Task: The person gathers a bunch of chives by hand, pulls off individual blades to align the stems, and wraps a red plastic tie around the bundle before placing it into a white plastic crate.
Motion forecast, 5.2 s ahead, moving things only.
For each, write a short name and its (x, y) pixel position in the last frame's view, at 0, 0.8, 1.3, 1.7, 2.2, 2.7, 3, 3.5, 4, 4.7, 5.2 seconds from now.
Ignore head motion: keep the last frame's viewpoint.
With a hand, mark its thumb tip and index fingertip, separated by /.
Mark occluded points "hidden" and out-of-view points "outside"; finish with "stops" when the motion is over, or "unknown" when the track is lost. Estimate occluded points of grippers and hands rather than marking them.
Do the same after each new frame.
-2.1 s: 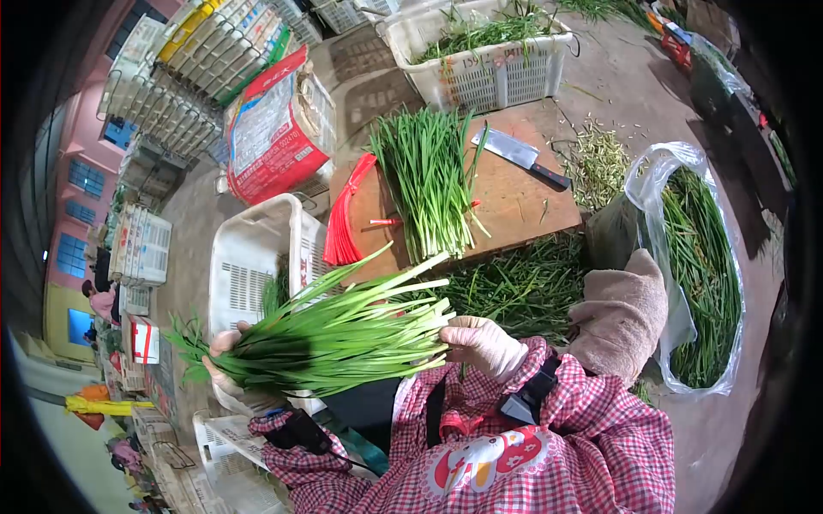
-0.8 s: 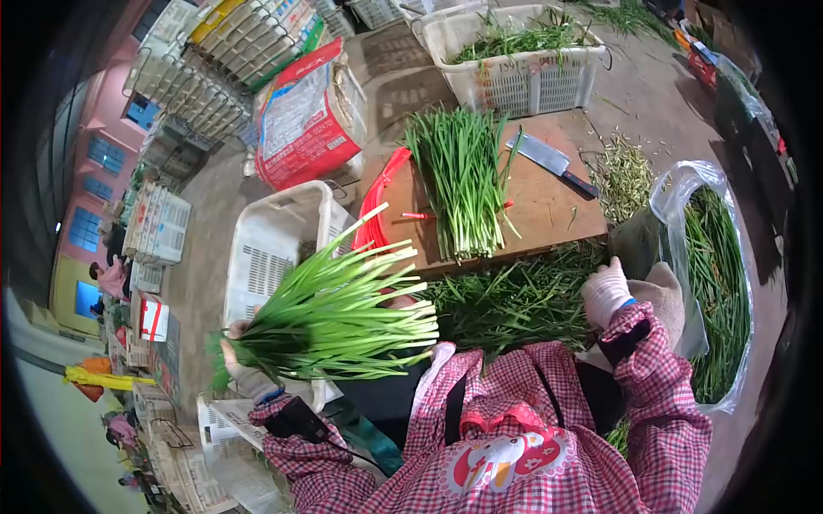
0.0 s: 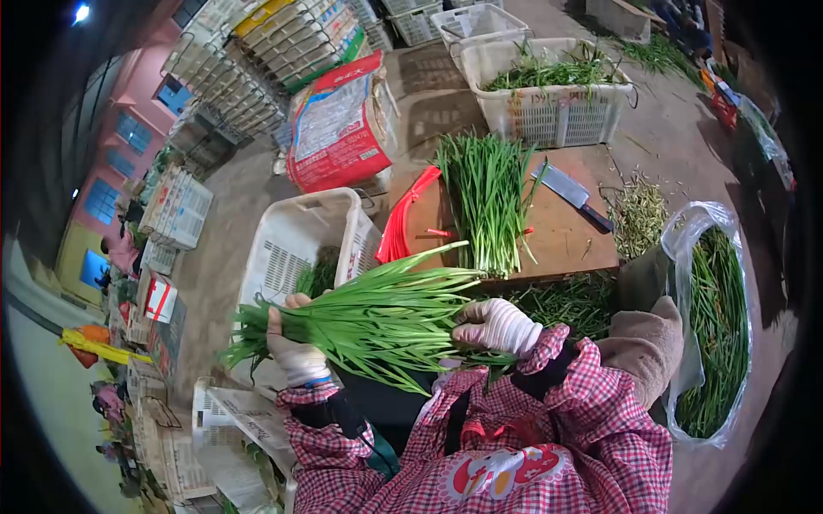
bunch of green chives: (358, 324) (355, 302) (364, 304) (381, 303) (374, 301) (379, 293) (376, 287) (368, 287) (377, 280) (388, 279) (367, 280)
left hand: (269, 312)/(282, 302) (257, 304)/(271, 292) (262, 311)/(275, 296) (275, 302)/(287, 287) (272, 297)/(287, 282) (271, 281)/(290, 266) (264, 282)/(280, 269) (262, 291)/(277, 275) (266, 288)/(283, 268) (269, 278)/(286, 262) (272, 263)/(294, 251)
right hand: (456, 333)/(458, 326) (563, 366)/(565, 357) (454, 321)/(442, 329) (519, 390)/(520, 393) (468, 331)/(474, 313) (508, 339)/(501, 343) (572, 371)/(573, 350) (465, 344)/(465, 335) (541, 316)/(541, 311) (451, 349)/(451, 334) (525, 324)/(527, 299)

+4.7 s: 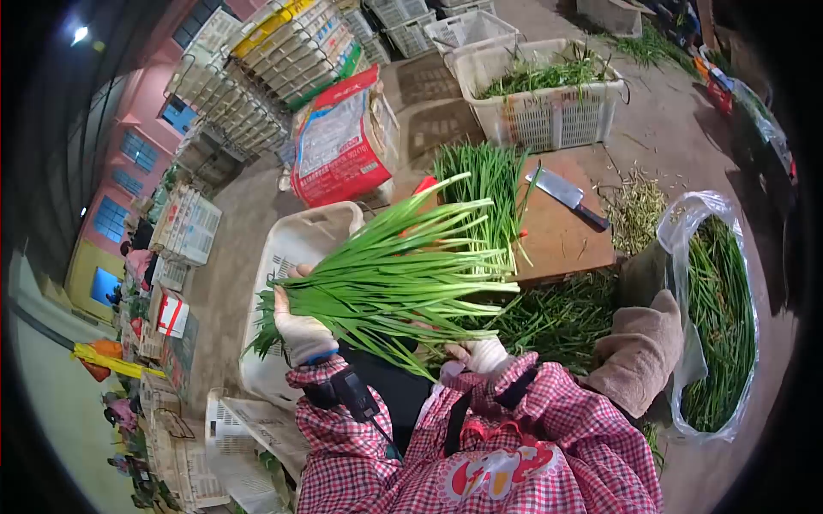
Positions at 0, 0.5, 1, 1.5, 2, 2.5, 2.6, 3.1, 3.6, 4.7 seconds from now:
bunch of green chives: (383, 285) (363, 286) (381, 274) (387, 273) (403, 284) (400, 285) (386, 275) (386, 233) (396, 232) (383, 304)
left hand: (273, 287)/(288, 272) (275, 273)/(295, 262) (282, 254)/(309, 248) (272, 261)/(293, 254) (276, 252)/(313, 245) (285, 233)/(323, 233) (298, 226)/(322, 228) (376, 202)/(399, 204) (416, 232)/(446, 222) (289, 264)/(294, 276)
right hand: (449, 351)/(449, 337) (513, 323)/(514, 298) (455, 382)/(445, 339) (527, 359)/(519, 342) (555, 287)/(553, 267) (519, 296)/(525, 282) (522, 302)/(531, 268) (475, 300)/(488, 243) (478, 275)/(478, 254) (565, 350)/(556, 333)

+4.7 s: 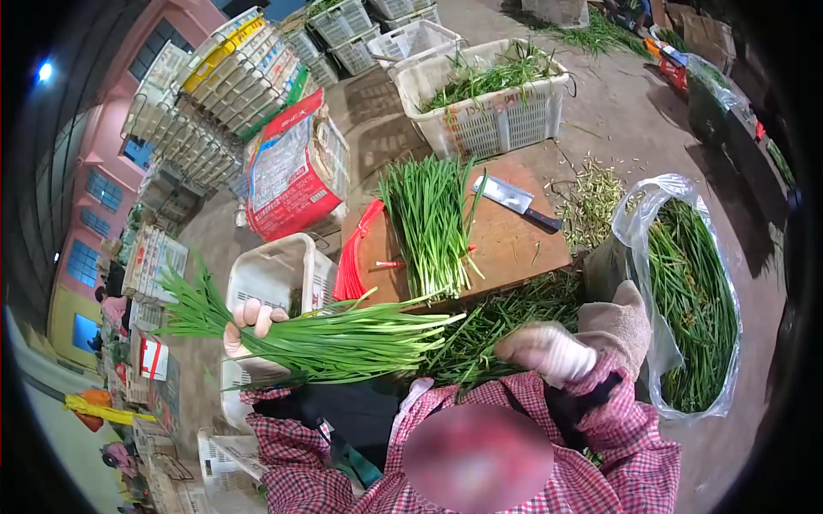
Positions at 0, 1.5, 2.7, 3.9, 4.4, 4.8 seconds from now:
bunch of green chives: (328, 342) (317, 352) (318, 372) (300, 378) (297, 356) (309, 359)
left hand: (236, 314)/(242, 325) (218, 329)/(224, 339) (218, 341)/(228, 344) (214, 380)/(222, 371) (216, 359)/(230, 356) (226, 359)/(246, 353)
right hand: (515, 365)/(505, 349) (480, 393)/(469, 391) (431, 352)/(427, 356) (422, 388)/(415, 369) (405, 415)/(390, 401) (390, 420)/(393, 407)

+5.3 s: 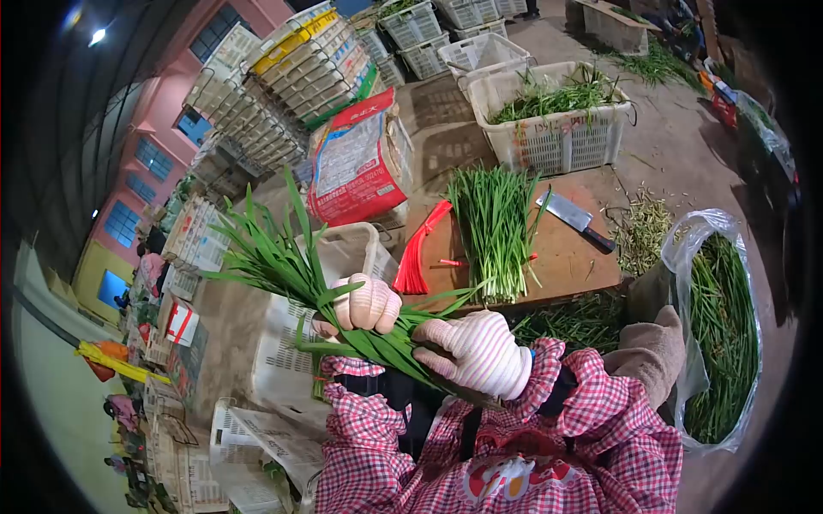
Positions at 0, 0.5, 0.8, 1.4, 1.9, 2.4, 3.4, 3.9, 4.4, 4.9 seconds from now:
bunch of green chives: (360, 328) (375, 337) (361, 337) (353, 360) (367, 362) (383, 362) (463, 234) (574, 304) (564, 259) (465, 207)
left hand: (324, 334)/(342, 330) (317, 330)/(331, 331) (257, 320)/(271, 322) (233, 344)/(243, 339) (243, 348)/(246, 344) (248, 360)/(257, 355) (493, 235)/(502, 226) (440, 235)/(462, 209) (506, 311)/(518, 287) (467, 245)/(460, 238)
right hand: (423, 355)/(427, 339) (491, 381)/(487, 382) (557, 373)/(556, 372) (490, 324)/(481, 307) (478, 328)/(473, 327) (480, 341)/(481, 334) (464, 361)/(510, 264) (588, 274)/(568, 259) (575, 228)/(554, 231) (453, 188)/(456, 188)

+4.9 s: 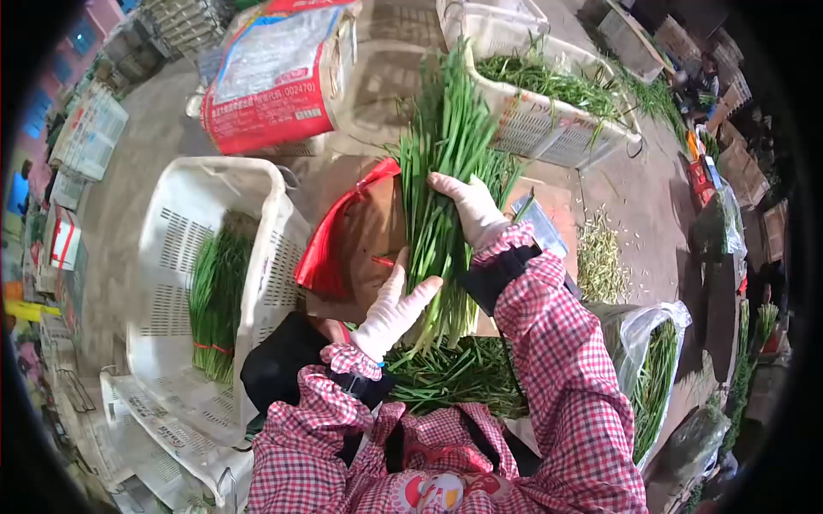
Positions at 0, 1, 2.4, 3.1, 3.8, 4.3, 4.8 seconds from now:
bunch of green chives: (444, 212) (445, 233) (460, 212) (445, 220) (449, 221) (457, 228) (457, 228)
single red plastic tie: (385, 262) (385, 262) (385, 262) (390, 265) (400, 284) (397, 263) (390, 256)
left hand: (436, 283)/(417, 250) (430, 267)/(423, 257) (444, 270)/(413, 263) (382, 270)/(381, 269) (410, 281)/(410, 280) (412, 267)/(411, 272) (405, 260)/(404, 259)
right hand: (435, 177)/(434, 170) (519, 322)/(528, 304) (483, 346)/(476, 318) (427, 270)/(421, 261) (425, 267)/(418, 253) (535, 256)/(534, 243) (504, 302)/(501, 294)

